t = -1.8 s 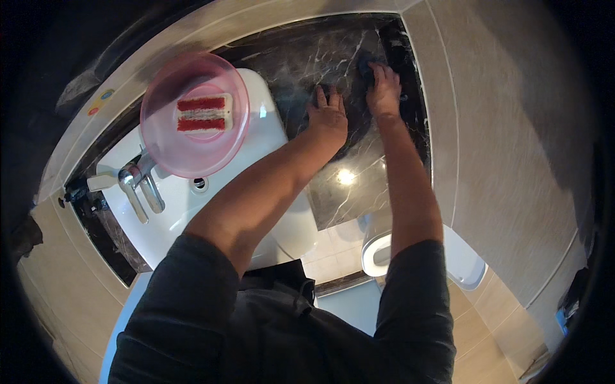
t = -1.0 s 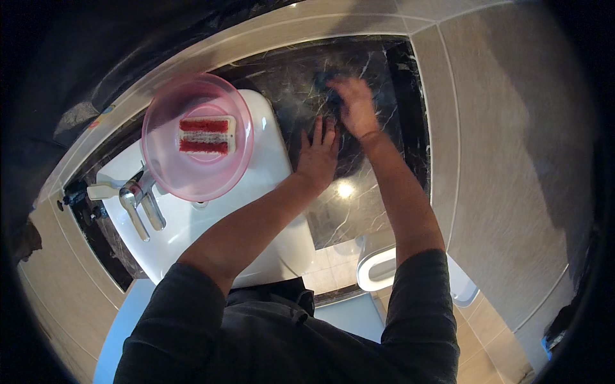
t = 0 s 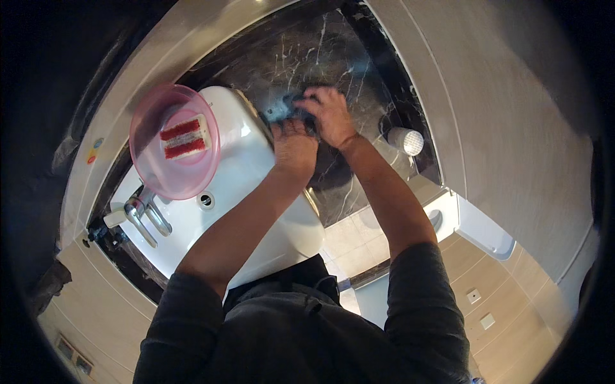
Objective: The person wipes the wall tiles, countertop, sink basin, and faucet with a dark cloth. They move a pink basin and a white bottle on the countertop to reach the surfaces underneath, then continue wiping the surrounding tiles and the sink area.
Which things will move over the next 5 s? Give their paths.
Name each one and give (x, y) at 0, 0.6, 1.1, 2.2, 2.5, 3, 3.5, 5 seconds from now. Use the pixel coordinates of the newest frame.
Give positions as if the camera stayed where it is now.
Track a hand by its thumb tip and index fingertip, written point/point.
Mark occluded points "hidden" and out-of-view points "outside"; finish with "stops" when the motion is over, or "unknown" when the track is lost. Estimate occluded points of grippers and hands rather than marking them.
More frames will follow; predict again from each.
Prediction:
dark cleaning cloth: (302, 106) (320, 129) (367, 88) (356, 177) (361, 114) (381, 156) (290, 181) (215, 274)
left hand: (306, 142)/(302, 130) (306, 139)/(311, 112) (306, 144)/(301, 136) (352, 208)/(351, 186) (343, 225)/(347, 207) (324, 237)/(318, 220) (317, 253)/(310, 240) (231, 280)/(207, 280)
right hand: (319, 114)/(301, 103) (324, 142)/(312, 129) (367, 99)/(367, 85) (365, 179)/(354, 169) (365, 132)/(357, 115) (384, 172)/(375, 158) (315, 187)/(289, 181) (226, 272)/(209, 276)

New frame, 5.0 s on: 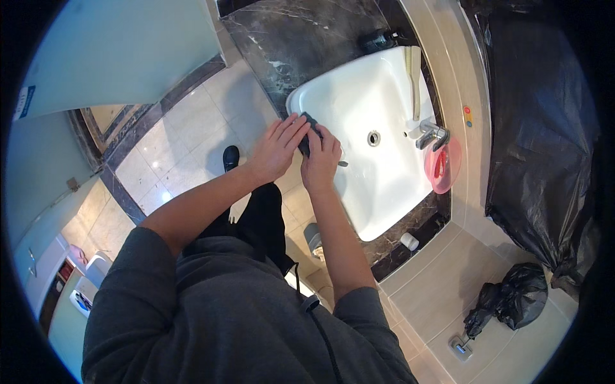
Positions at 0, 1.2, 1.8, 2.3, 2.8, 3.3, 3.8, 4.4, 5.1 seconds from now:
dark cleaning cloth: (309, 132) (334, 45) (281, 68) (272, 78) (254, 48) (252, 49) (252, 33) (293, 27) (308, 18)
left hand: (288, 147)/(305, 120) (320, 96)/(318, 81) (257, 84)/(259, 70) (256, 84)/(259, 58) (245, 69)/(238, 42) (248, 58)/(245, 29) (247, 34)/(254, 13) (282, 30)/(290, 14) (282, 25)/(288, 13)
right hand: (310, 147)/(311, 125) (333, 57)/(337, 35) (293, 70)/(278, 67) (287, 81)/(272, 83) (262, 51)/(253, 50) (256, 49)/(247, 42) (255, 36)/(251, 28) (287, 33)/(292, 21) (296, 17)/(297, 6)

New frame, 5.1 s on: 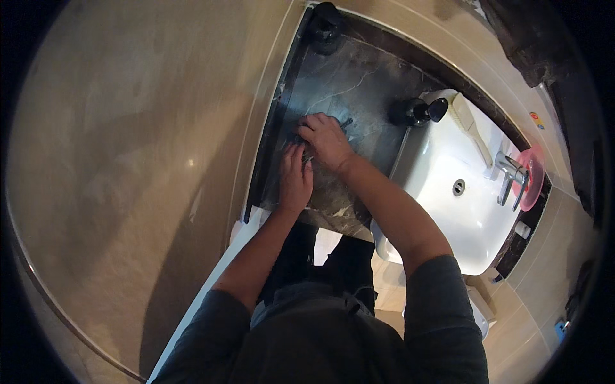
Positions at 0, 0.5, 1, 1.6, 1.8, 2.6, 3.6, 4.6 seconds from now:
dark cleaning cloth: (322, 127) (327, 82) (331, 41) (337, 96) (340, 105) hidden (390, 100) (393, 67)
black pump bottle: (325, 29) (324, 21) (308, 88) (321, 25) (323, 24) stops
black pump bottle: (418, 111) (418, 111) (418, 111) (418, 111) (418, 111) (391, 90) (321, 55) (321, 55)
left hand: (309, 161)/(301, 141) (343, 30)/(310, 8) (316, 86)/(299, 65) (337, 30)/(321, 12) (336, 29)/(319, 11) (397, 106)/(373, 70) (347, 174)/(340, 146) (368, 171)/(369, 147)
right hand: (311, 135)/(300, 125) (330, 109)/(326, 94) (334, 51)/(328, 38) (338, 109)/(330, 95) (333, 122)/(327, 107) (345, 152)/(348, 140) (385, 107)/(384, 96) (391, 78)/(387, 65)

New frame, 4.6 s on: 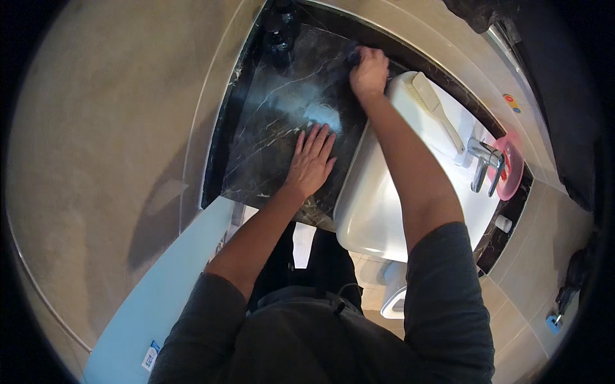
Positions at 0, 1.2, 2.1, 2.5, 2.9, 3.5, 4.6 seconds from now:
dark cleaning cloth: (358, 57) (327, 92) (272, 122) (225, 106) (243, 104) (232, 180) (373, 142)
left hand: (332, 160)/(332, 135) (306, 196)/(307, 175) (282, 194)/(282, 172) (230, 182)/(222, 159) (226, 181)/(218, 161) (230, 191)/(228, 174) (387, 134)/(386, 116)
right hand: (356, 67)/(353, 55) (324, 105)/(319, 92) (282, 137)/(273, 116) (230, 127)/(223, 106) (235, 123)/(242, 97) (233, 185)/(230, 161) (353, 154)/(355, 136)

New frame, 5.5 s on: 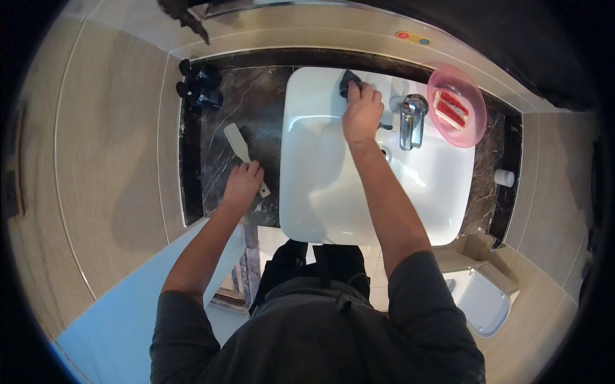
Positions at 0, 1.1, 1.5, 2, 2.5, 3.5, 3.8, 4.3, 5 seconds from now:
dark cleaning cloth: (352, 86) (415, 109) (418, 96) (405, 134) (468, 149) (414, 148) (452, 204) (439, 213) (325, 219)
cream long-handled brush: (244, 156) (230, 170) stops
left hand: (254, 180)/(257, 172) (390, 124)/(390, 122) (386, 122)/(387, 124) (380, 124)/(377, 121) (411, 151)/(403, 151) (427, 107)/(426, 107) (429, 119)/(416, 116) (387, 247)/(408, 231) (309, 235)/(308, 213)
right hand: (352, 100)/(352, 84) (425, 132)/(418, 111) (427, 121)/(420, 100) (406, 144)/(412, 119) (464, 166)/(468, 148) (418, 156)/(414, 147) (452, 219)/(454, 203) (438, 224)/(440, 211) (320, 228)/(316, 214)

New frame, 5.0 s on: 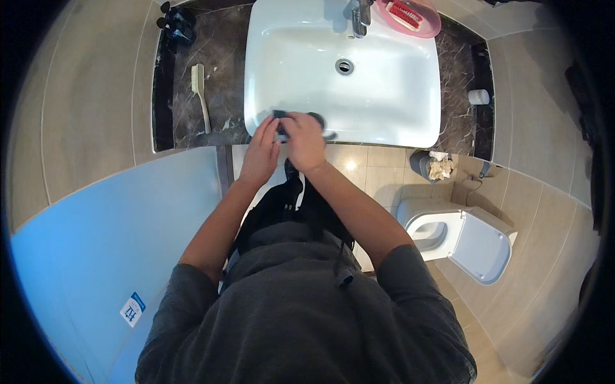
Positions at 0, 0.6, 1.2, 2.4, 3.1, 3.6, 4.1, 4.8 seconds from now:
dark cleaning cloth: (293, 124) (322, 117) (403, 118) (417, 111) (419, 128) (432, 134) (460, 126) (448, 132)
left hand: (279, 143)/(275, 120) (289, 143)/(284, 121) (355, 146)/(362, 123) (408, 164)/(415, 144) (401, 163)/(412, 146) (403, 162)/(420, 142) (404, 162)/(422, 142) (410, 164)/(418, 147)
right hand: (289, 135)/(283, 119) (326, 133)/(319, 116) (399, 129)/(402, 113) (418, 123)/(417, 109) (421, 137)/(417, 123) (431, 146)/(433, 133) (455, 132)/(461, 122) (445, 144)/(451, 131)

